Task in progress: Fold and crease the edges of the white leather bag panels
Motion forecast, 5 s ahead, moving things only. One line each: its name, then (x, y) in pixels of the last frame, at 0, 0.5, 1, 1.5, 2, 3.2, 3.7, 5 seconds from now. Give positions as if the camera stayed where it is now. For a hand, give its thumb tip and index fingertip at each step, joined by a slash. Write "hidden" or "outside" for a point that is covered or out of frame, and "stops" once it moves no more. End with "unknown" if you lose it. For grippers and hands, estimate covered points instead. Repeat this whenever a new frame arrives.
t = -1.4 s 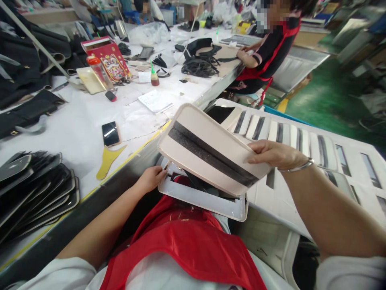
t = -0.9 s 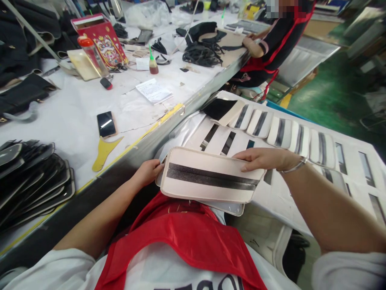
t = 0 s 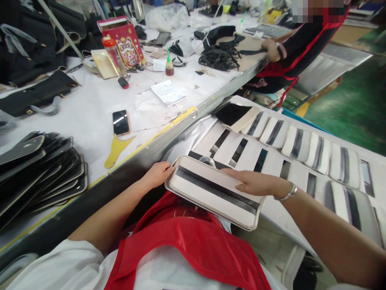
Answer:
left hand: (175, 168)/(167, 175) (175, 167)/(166, 173) (176, 168)/(167, 174) (174, 167)/(165, 173) (173, 166)/(166, 171) (183, 159)/(175, 167) (180, 156)/(173, 164) (173, 168)/(168, 174)
right hand: (237, 188)/(220, 171) (208, 175)/(205, 163) (210, 174)/(203, 165) (180, 190)/(181, 171) stops

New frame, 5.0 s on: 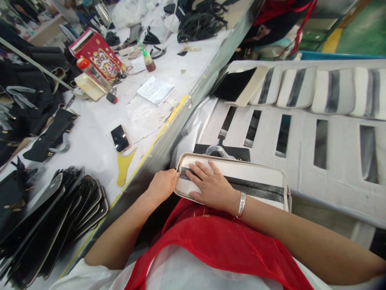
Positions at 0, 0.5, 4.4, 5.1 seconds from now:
white leather panel with black stripe: (232, 184) (234, 184) (219, 183) (216, 182)
black bag body with white lining and handle: (230, 178) (232, 180) (220, 177) (218, 177)
left hand: (178, 173)/(175, 180) (178, 169)/(175, 178) (272, 210)/(281, 191) (271, 208)/(277, 190)
right hand: (191, 193)/(187, 173) (191, 194)/(187, 173) (278, 184)/(263, 184) (296, 200)/(301, 213)

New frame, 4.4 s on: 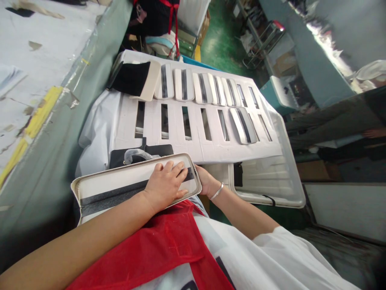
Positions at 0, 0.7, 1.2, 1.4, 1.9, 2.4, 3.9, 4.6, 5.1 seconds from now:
left hand: (186, 188)/(187, 170) (185, 187)/(185, 170) (184, 187)/(184, 171) (183, 186)/(183, 172) (184, 187)/(184, 172) (183, 187)/(183, 172) (185, 188)/(184, 173) (63, 208)/(61, 210) unknown
right hand: (186, 164)/(177, 169) (197, 172)/(200, 179) (196, 171)/(199, 178) (194, 171)/(197, 177) (192, 170)/(198, 177) (195, 170)/(199, 177) (186, 173)/(195, 171) (184, 174)/(194, 174) (184, 171)/(194, 170)

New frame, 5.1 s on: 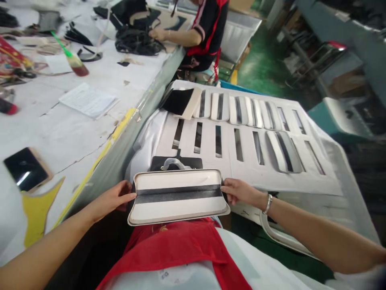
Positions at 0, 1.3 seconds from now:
white leather panel with black stripe: (179, 195) (188, 198)
black bag body with white lining and handle: (178, 190) (188, 193)

